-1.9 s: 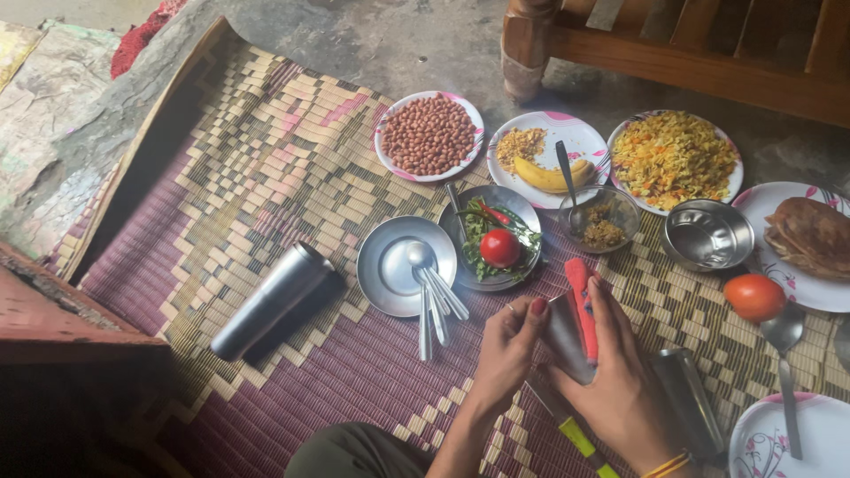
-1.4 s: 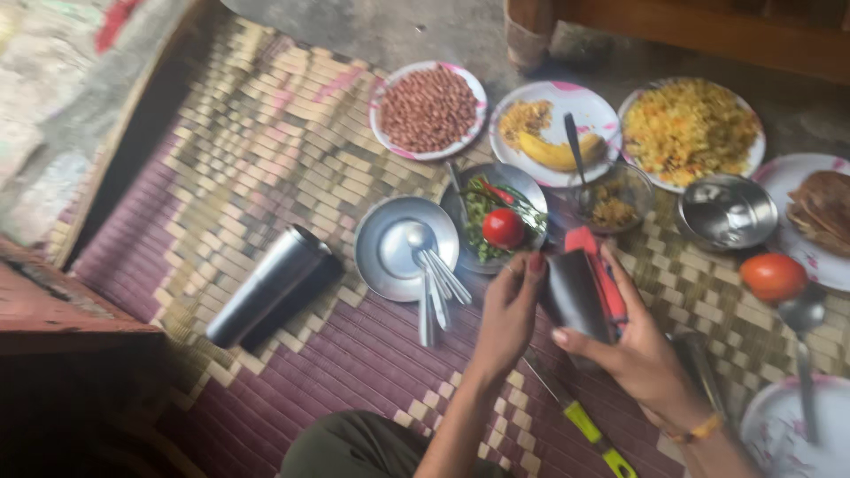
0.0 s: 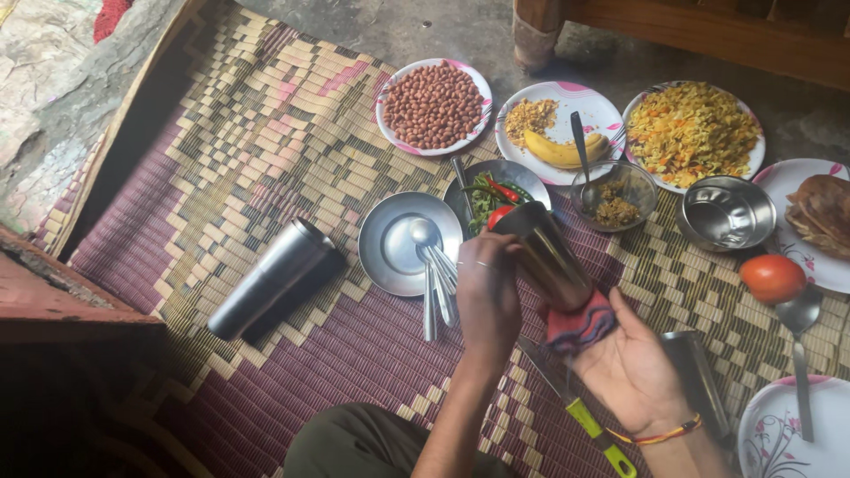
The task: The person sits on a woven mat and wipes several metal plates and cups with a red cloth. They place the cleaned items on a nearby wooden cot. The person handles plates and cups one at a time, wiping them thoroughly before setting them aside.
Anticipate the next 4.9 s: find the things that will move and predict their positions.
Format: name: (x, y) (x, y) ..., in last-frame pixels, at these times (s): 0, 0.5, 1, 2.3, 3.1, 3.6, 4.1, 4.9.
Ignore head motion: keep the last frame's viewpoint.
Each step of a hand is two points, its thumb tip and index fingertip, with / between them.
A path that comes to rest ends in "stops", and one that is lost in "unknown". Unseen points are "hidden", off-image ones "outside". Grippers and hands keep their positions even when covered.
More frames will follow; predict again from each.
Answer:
red cloth: (579, 323) (615, 279) (590, 269) hidden hidden hidden hidden hidden
steel cup: (547, 259) (522, 256) (533, 319) (536, 311) (554, 328) (657, 342) (724, 386) (764, 373)
left hand: (510, 254)/(510, 239) (508, 254)/(507, 234) (521, 246)/(539, 262) (500, 249)/(489, 241) (530, 260)/(519, 245) (593, 261)/(624, 255) (719, 301)/(694, 270) (796, 291)/(758, 261)
right hand: (618, 291)/(567, 283) (649, 280)/(618, 261) (570, 297)/(567, 269) (529, 375)/(526, 353) (524, 385)/(541, 370) (609, 380)/(639, 377) (656, 413)/(670, 381) (706, 419)/(720, 360)

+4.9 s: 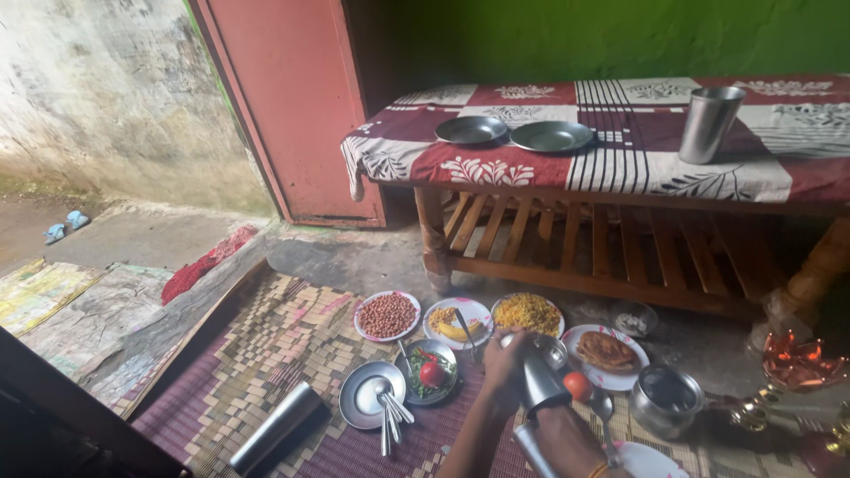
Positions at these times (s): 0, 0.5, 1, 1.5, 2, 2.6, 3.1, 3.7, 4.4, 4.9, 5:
red cloth: hidden hidden hidden (577, 370) (537, 350) (574, 317) (628, 342) (799, 241) (837, 173) (826, 175) outside
steel cup: (538, 377) (533, 379) (544, 387) (535, 385) (525, 368) (550, 334) (605, 288) (781, 165) (845, 110) (833, 117) outside
steel cup: (709, 125) (709, 125) (709, 125) (709, 125) (709, 125) (709, 125) (709, 125) (709, 125) (709, 125) (712, 125) (742, 116)
left hand: (527, 332)/(522, 328) (526, 340)/(520, 328) (533, 345)/(523, 346) (514, 360)/(537, 382) (524, 356)/(510, 329) (527, 330)/(518, 312) (624, 305)/(573, 261) (796, 195)/(729, 138) (818, 162)/(807, 112) (735, 142)/(689, 110) (767, 137)/(721, 105)
right hand: (534, 420)/(533, 386) (523, 432)/(527, 404) (541, 434)/(546, 412) (554, 394)/(575, 367) (528, 426)/(538, 361) (549, 359)/(567, 317) (624, 349)/(610, 345) (785, 232)/(795, 207) (819, 151)/(843, 140) (807, 153)/(835, 153) (843, 142)/outside

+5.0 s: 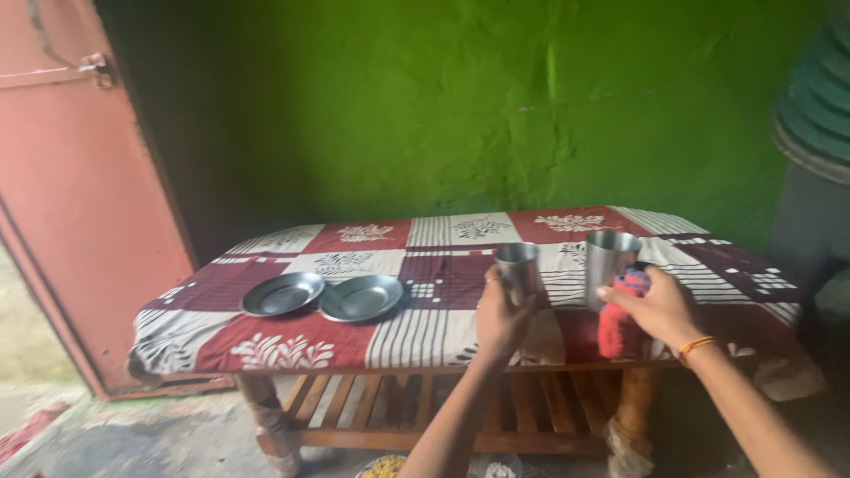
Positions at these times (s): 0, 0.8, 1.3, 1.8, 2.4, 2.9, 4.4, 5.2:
red cloth: (623, 315) (712, 324) (721, 333) (645, 362) outside outside outside outside
steel cup: (610, 268) (711, 268) (712, 274) (712, 274) (712, 274) hidden hidden hidden
steel cup: (519, 275) (654, 273) (649, 278) stops
left hand: (541, 295)/(502, 264) (675, 306)/(631, 267) (668, 320)/(607, 277) (610, 386)/(580, 321) outside outside outside outside
right hand: (601, 294)/(624, 285) (695, 298)/(732, 302) (709, 304)/(754, 284) (642, 362)/(653, 345) outside outside outside outside

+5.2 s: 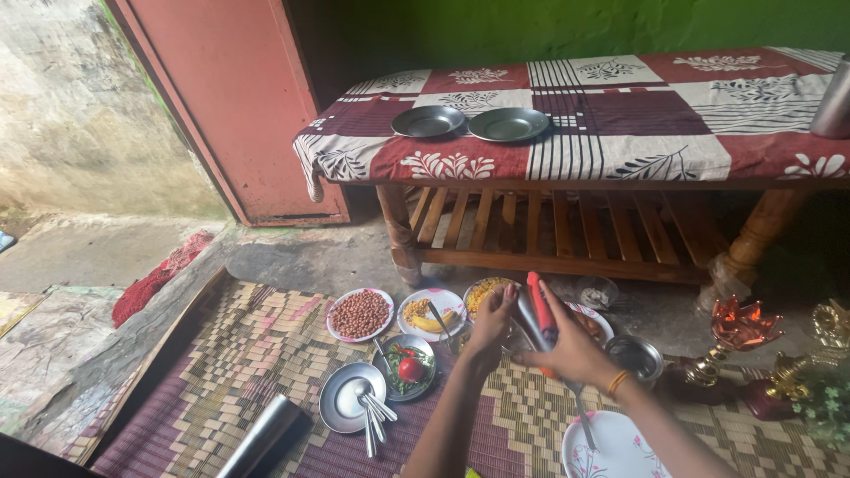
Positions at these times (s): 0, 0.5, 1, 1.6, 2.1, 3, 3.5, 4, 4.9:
red cloth: (541, 305) (557, 288) (565, 296) (562, 324) (572, 328) (563, 301) (576, 326) (557, 354) hidden
steel cup: (529, 323) (540, 294) (536, 295) (542, 285) (531, 282) (531, 301) (554, 325) (550, 325) (547, 358)
left hand: (509, 288)/(521, 296) (516, 272)/(522, 271) (507, 273)/(513, 280) (570, 295)/(519, 241) (558, 302)/(521, 263) (542, 327)/(531, 277) (543, 353)/(564, 301) (541, 301)/(537, 299) (531, 318)/(528, 320)
right hand: (511, 362)/(545, 282) (535, 328)/(561, 261) (532, 333)/(532, 318) (544, 338)/(539, 329) (558, 336)/(555, 324) (565, 337)/(562, 304) (554, 377)/(550, 346) (546, 377)/(538, 345) (537, 414)/(539, 380)

